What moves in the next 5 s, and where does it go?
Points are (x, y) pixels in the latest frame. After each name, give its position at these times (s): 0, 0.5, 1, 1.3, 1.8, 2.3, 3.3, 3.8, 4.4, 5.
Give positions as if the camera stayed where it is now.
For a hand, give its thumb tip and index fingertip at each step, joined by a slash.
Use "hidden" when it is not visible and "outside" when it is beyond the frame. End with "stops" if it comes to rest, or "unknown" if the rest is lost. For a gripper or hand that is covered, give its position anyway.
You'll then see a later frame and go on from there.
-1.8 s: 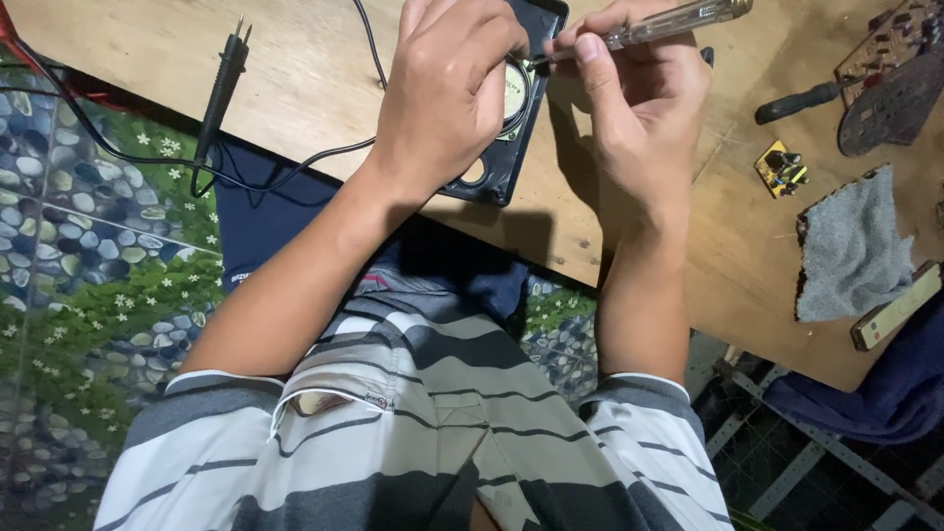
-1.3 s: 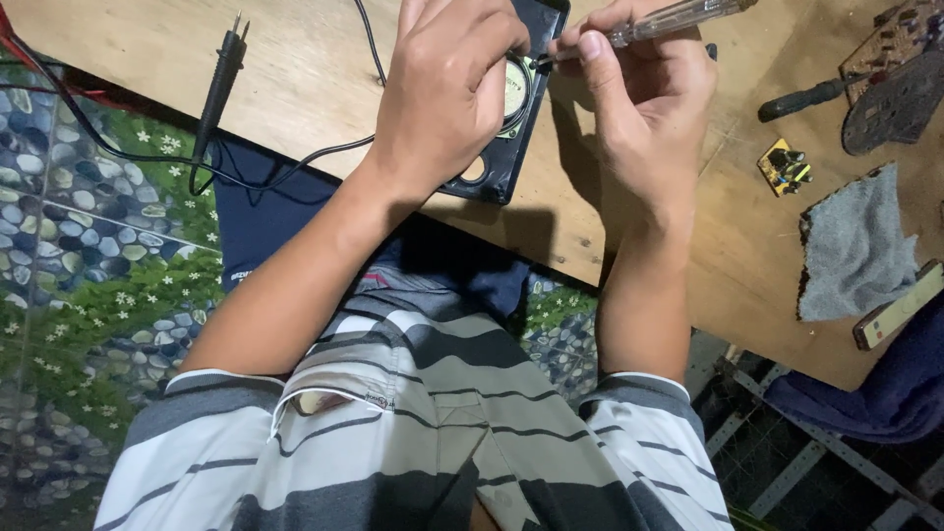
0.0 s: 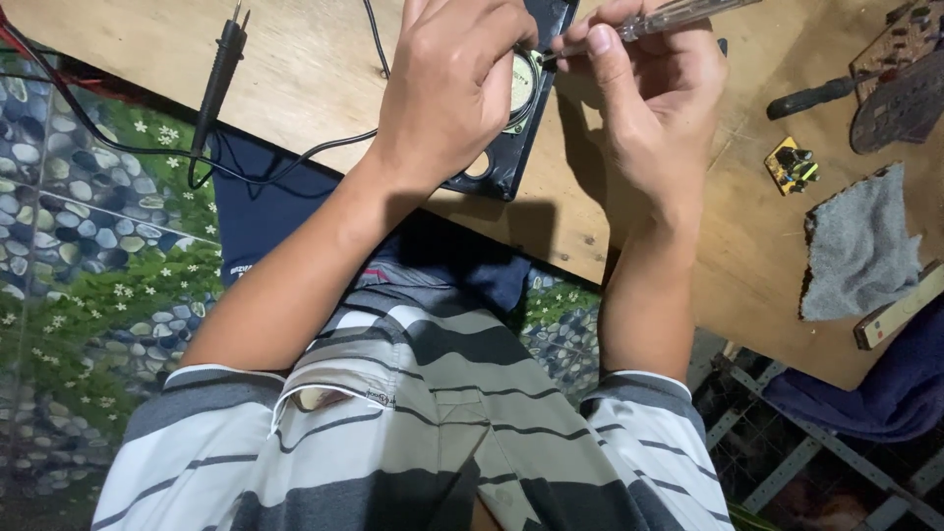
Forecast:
clear-handled tester screwdriver: (656, 19) (655, 21) (658, 24) (654, 24) (657, 23) (655, 21) (638, 28) (646, 32) (654, 29) (654, 28)
left hand: (493, 35)/(524, 51) (496, 35)/(524, 51) (494, 39)/(524, 51) (510, 25)/(525, 56) (506, 41)/(514, 63) (502, 49)/(517, 59) (499, 50)/(530, 46) (506, 37)/(504, 66) (504, 39)/(531, 47) (497, 54)/(530, 49)
right hand: (596, 29)/(596, 21) (599, 28)/(599, 20) (596, 27)/(601, 22) (593, 26)/(588, 27) (594, 26)/(590, 27) (594, 26)/(595, 26) (574, 30)/(562, 37) (574, 37)/(576, 44) (583, 31)/(583, 39) (583, 35)/(584, 38)

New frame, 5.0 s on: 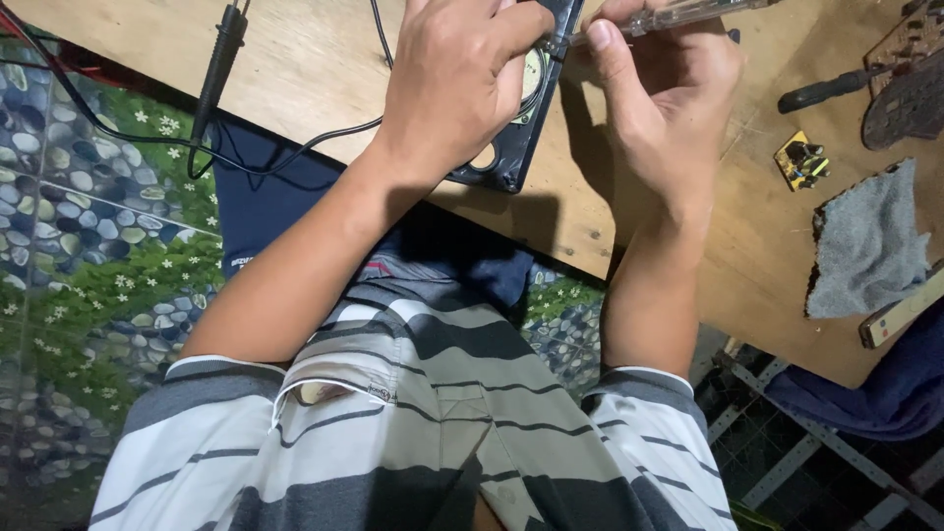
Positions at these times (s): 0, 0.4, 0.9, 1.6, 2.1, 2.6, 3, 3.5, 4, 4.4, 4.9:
left hand: (505, 43)/(538, 39) (509, 37)/(530, 43) (515, 23)/(523, 55) (517, 23)/(517, 59) (520, 28)/(520, 61) (503, 50)/(526, 49) (507, 39)/(524, 53) (507, 30)/(504, 66) (505, 41)/(511, 61) (505, 52)/(512, 57) (515, 21)/(514, 55)
right hand: (594, 24)/(594, 27) (594, 23)/(593, 28) (597, 23)/(600, 26) (596, 21)/(595, 33) (592, 22)/(588, 27) (593, 17)/(586, 35) (593, 19)/(589, 25) (596, 21)/(585, 24) (598, 22)/(582, 30) (591, 26)/(590, 30) (586, 31)/(616, 25)

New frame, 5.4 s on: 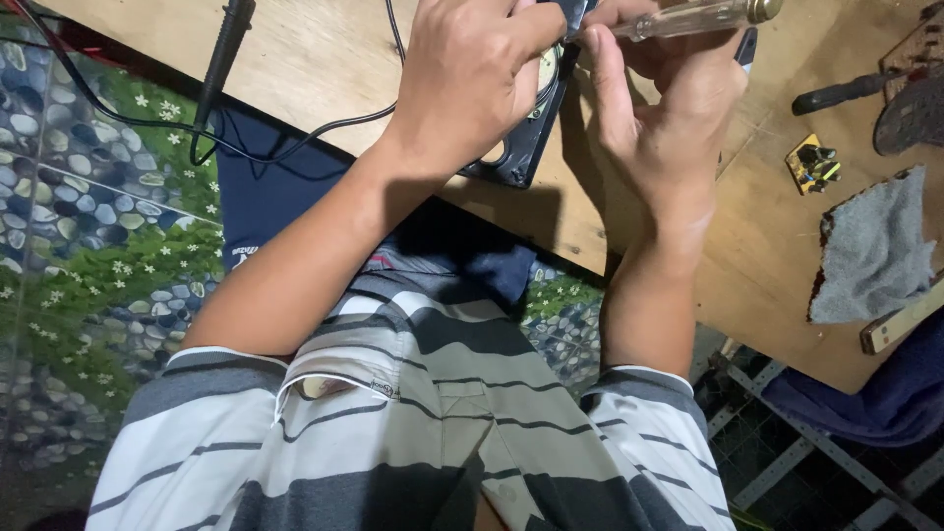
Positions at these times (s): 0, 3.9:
clear-handled tester screwdriver: (676, 21) (661, 4)
left hand: (528, 16)/(521, 54) (510, 14)/(549, 17)
right hand: (596, 20)/(646, 14) outside

